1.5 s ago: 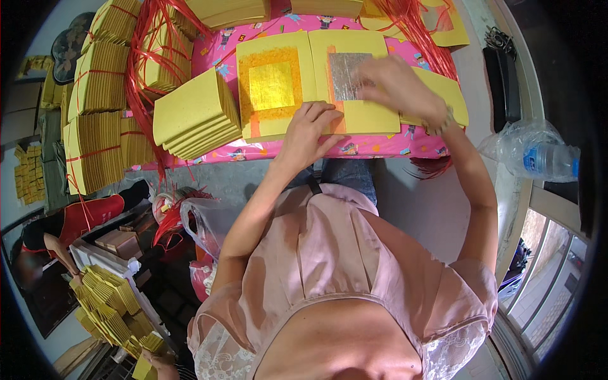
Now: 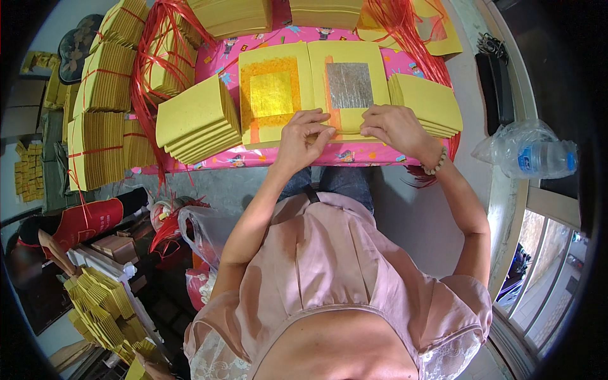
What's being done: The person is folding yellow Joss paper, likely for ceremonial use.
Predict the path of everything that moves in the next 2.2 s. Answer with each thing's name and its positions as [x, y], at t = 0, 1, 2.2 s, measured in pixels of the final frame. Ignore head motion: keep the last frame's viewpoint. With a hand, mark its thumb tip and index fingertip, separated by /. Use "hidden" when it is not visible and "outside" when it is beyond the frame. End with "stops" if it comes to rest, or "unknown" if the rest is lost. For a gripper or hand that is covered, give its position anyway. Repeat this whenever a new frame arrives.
yellow joss paper sheet with silver foil: [350, 87] [349, 65] [348, 67]
left hand: [330, 132]/[330, 127] [360, 111]/[360, 75] [363, 106]/[360, 69]
right hand: [365, 133]/[369, 130] [351, 51]/[354, 49] [343, 49]/[343, 45]

